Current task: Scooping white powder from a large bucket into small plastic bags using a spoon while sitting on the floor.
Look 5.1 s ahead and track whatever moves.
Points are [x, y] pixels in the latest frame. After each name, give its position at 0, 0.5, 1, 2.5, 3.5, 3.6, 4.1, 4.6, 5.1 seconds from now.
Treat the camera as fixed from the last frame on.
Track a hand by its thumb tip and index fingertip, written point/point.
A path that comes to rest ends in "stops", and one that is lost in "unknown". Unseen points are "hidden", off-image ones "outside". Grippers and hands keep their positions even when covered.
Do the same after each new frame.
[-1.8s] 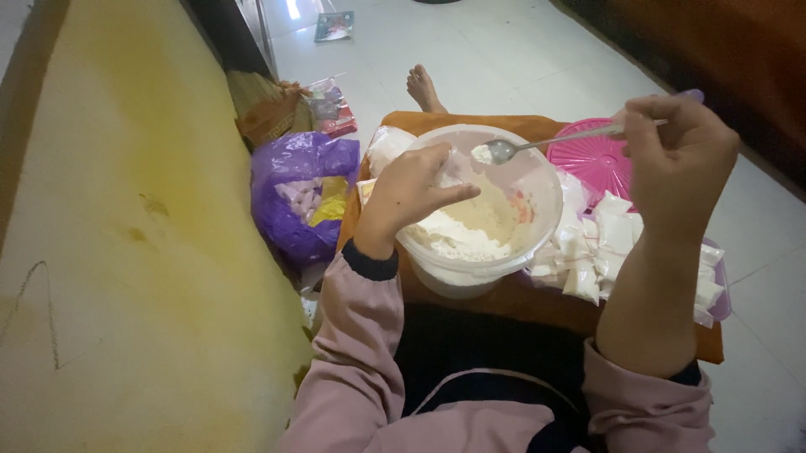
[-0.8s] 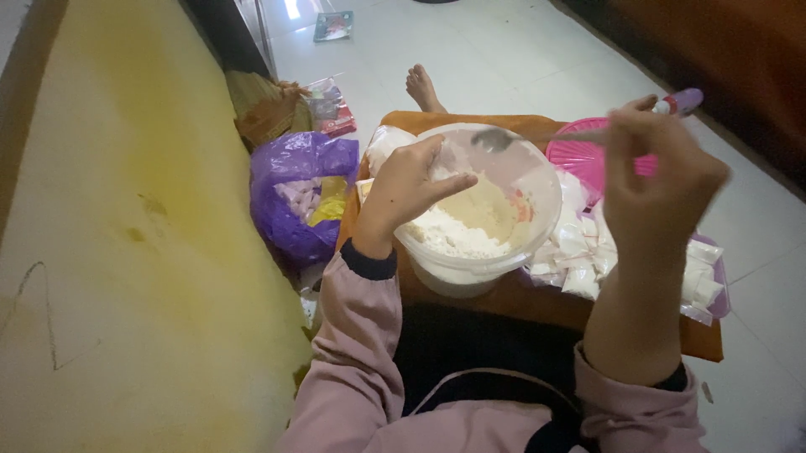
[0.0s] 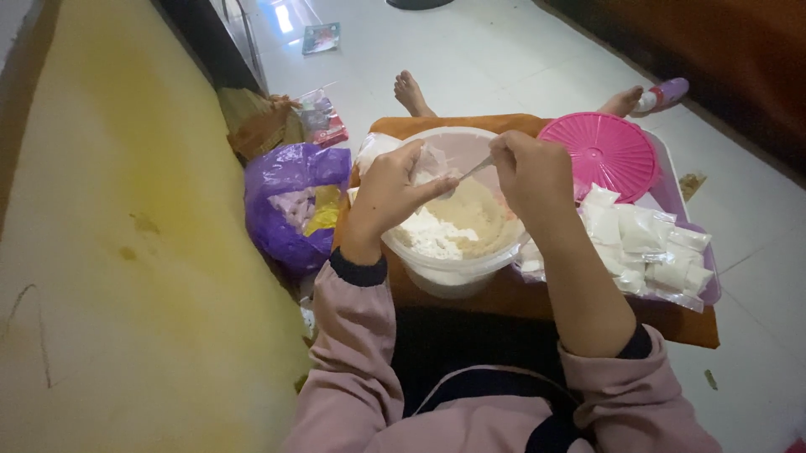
long metal spoon: [480, 166] [483, 175] [474, 184] [466, 182] [468, 182] [469, 179] [526, 139] [536, 132] [500, 166]
left hand: [455, 179]/[431, 153] [452, 181]/[431, 165] [457, 179]/[426, 149] [454, 182]/[432, 172] [451, 182]/[435, 164] [453, 182]/[437, 164] [450, 185]/[430, 171] stops
right hand: [497, 152]/[494, 152] [497, 165]/[490, 162] [491, 172]/[483, 161] [499, 157]/[492, 151] [499, 158]/[491, 150] [502, 155]/[493, 148] [579, 121]/[575, 107] [606, 109]/[602, 94] [532, 145]/[532, 166]

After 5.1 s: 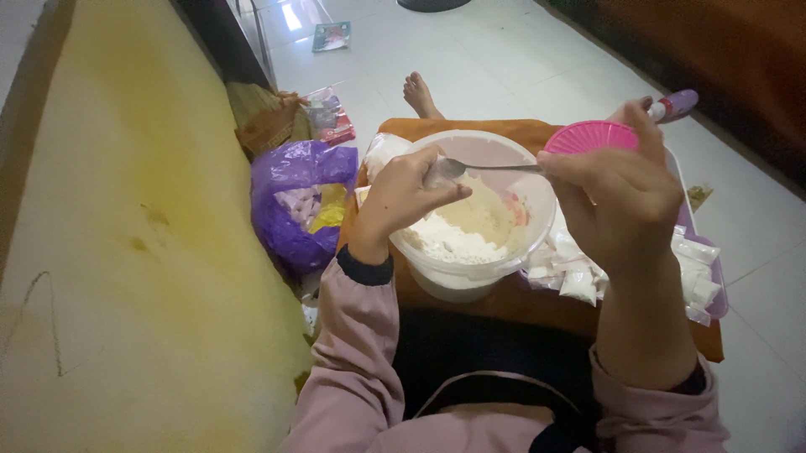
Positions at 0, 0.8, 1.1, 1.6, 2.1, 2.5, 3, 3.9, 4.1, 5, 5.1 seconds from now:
long metal spoon: [516, 167] [521, 157] [493, 167] [491, 175] [493, 186] [490, 189] [485, 191] stops
left hand: [466, 190]/[446, 172] [469, 185]/[439, 156] [470, 181]/[441, 146] [467, 180]/[439, 147] [466, 182]/[445, 159] stops
right hand: [550, 148]/[549, 168] [541, 139]/[539, 141] [503, 160]/[504, 159] [506, 167]/[502, 159] [506, 178]/[501, 174] [502, 179]/[498, 180] [506, 177]/[499, 172] stops

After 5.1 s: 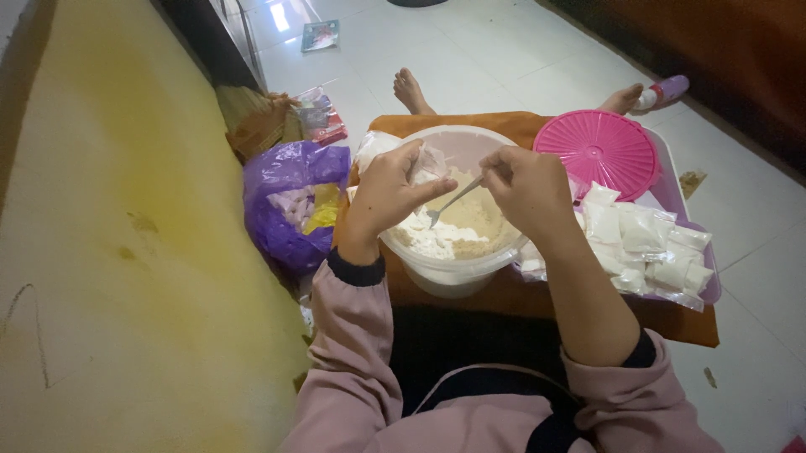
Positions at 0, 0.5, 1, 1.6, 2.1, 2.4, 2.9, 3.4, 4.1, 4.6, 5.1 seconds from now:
long metal spoon: [470, 186] [469, 187] [470, 187] [532, 152] [549, 147] [549, 135] [501, 166] [503, 153] [479, 167] [477, 188] [471, 185]
left hand: [454, 180]/[427, 156] [454, 180]/[428, 150] [453, 181]/[433, 158] [452, 185]/[428, 176] [452, 190]/[430, 174] [456, 197]/[427, 180] [452, 192]/[432, 163] [452, 181]/[427, 171] [439, 165]/[423, 166] [448, 170]/[427, 171] [450, 170]/[427, 171]
right hand: [493, 176]/[488, 165] [494, 175]/[487, 163] [492, 174]/[487, 161] [582, 129]/[580, 120] [608, 122]/[605, 112] [610, 104]/[609, 100] [533, 149]/[528, 168] [531, 129]/[525, 131] [498, 155]/[493, 150] [497, 170]/[491, 162] [499, 166]/[492, 155]

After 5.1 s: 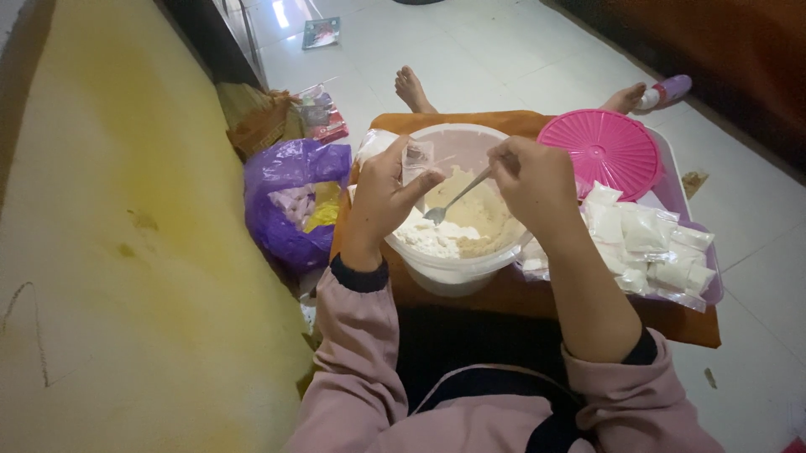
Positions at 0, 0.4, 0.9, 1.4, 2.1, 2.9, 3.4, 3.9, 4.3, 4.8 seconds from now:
long metal spoon: [471, 185] [476, 172] [523, 147] [538, 131] [493, 162] [475, 165] [479, 175] [470, 188] [467, 187] [492, 160]
small clear plastic bag: [419, 164] [419, 162] [426, 167] [435, 174] [427, 172] [430, 157] [430, 161] stops
left hand: [450, 170]/[427, 171] [450, 167]/[426, 170] [454, 179]/[425, 171] [457, 190]/[429, 172] [453, 184]/[429, 165] [450, 164]/[423, 169] [453, 169]/[424, 174] [453, 169]/[425, 176] [453, 169]/[424, 175] [454, 176]/[425, 174]
right hand: [500, 165]/[493, 155] [512, 146]/[505, 140] [585, 122]/[582, 112] [603, 101]/[601, 88] [522, 140]/[526, 160] [498, 147]/[495, 151] [499, 158]/[494, 154] [498, 173]/[488, 160] [494, 173]/[489, 157] [542, 134]/[536, 126]

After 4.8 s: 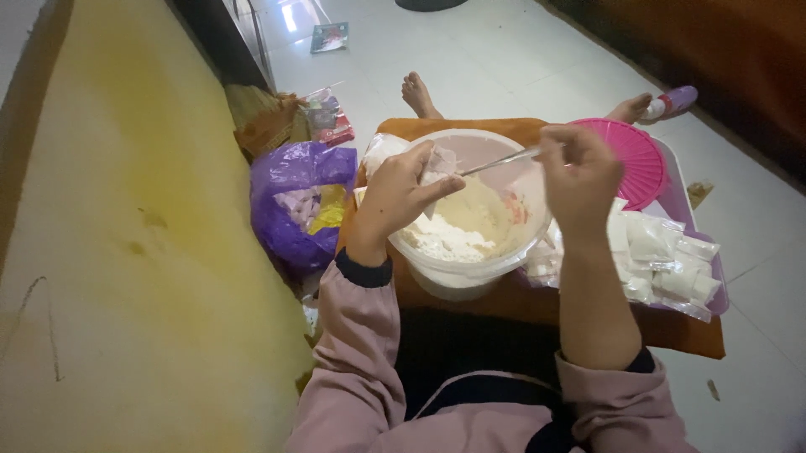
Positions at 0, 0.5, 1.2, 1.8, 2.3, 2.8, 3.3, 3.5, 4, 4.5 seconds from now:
long metal spoon: [501, 161] [556, 134] [528, 147] [528, 149] [487, 174] [482, 180] [485, 174] [493, 168] [484, 198] [479, 194]
small clear plastic bag: [438, 166] [443, 171] [442, 176] [440, 170] [439, 165] [443, 165] [441, 180] [442, 183] [441, 190] [440, 191]
left hand: [464, 176]/[435, 174] [463, 189]/[438, 171] [464, 194]/[438, 169] [455, 187]/[444, 156] [460, 175]/[436, 172] [462, 175]/[437, 168] [466, 189]/[438, 180] [467, 195]/[437, 187] [465, 204]/[438, 194] [465, 205]/[437, 195]
right hand: [551, 137]/[546, 129] [634, 111]/[632, 101] [595, 117]/[592, 114] [577, 127]/[575, 143] [511, 156]/[507, 154] [509, 163]/[503, 157] [511, 160]/[506, 154] [517, 157]/[511, 156] [504, 185]/[496, 177] [510, 179]/[501, 169]

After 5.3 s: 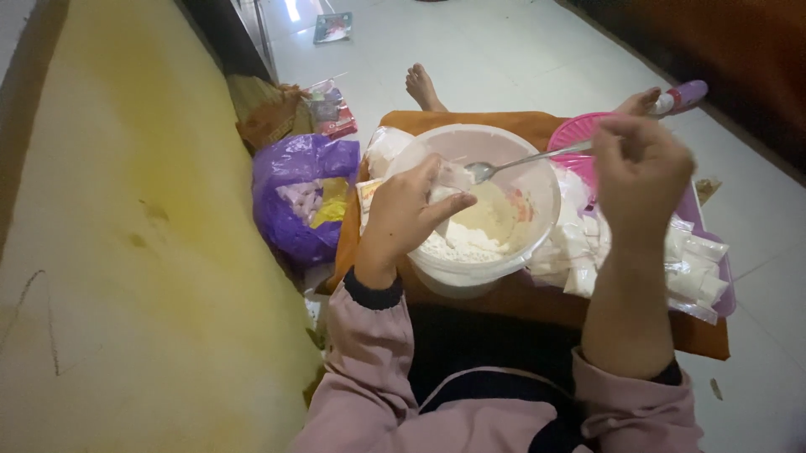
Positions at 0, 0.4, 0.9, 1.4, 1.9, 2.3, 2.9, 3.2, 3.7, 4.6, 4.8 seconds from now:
long metal spoon: [538, 156] [563, 146] [523, 178] [549, 148] [487, 179] [488, 176] [489, 189] stops
left hand: [473, 198]/[442, 189] [472, 208]/[447, 190] [473, 202]/[447, 186] [466, 187]/[448, 164] [471, 198]/[449, 179] [475, 199]/[450, 184] stops
right hand: [603, 129]/[599, 125] [646, 114]/[646, 107] [572, 151]/[572, 167] [598, 127]/[594, 131] [508, 165]/[500, 161] [517, 161]/[512, 154] [508, 178]/[502, 167] [509, 175]/[505, 165] stops

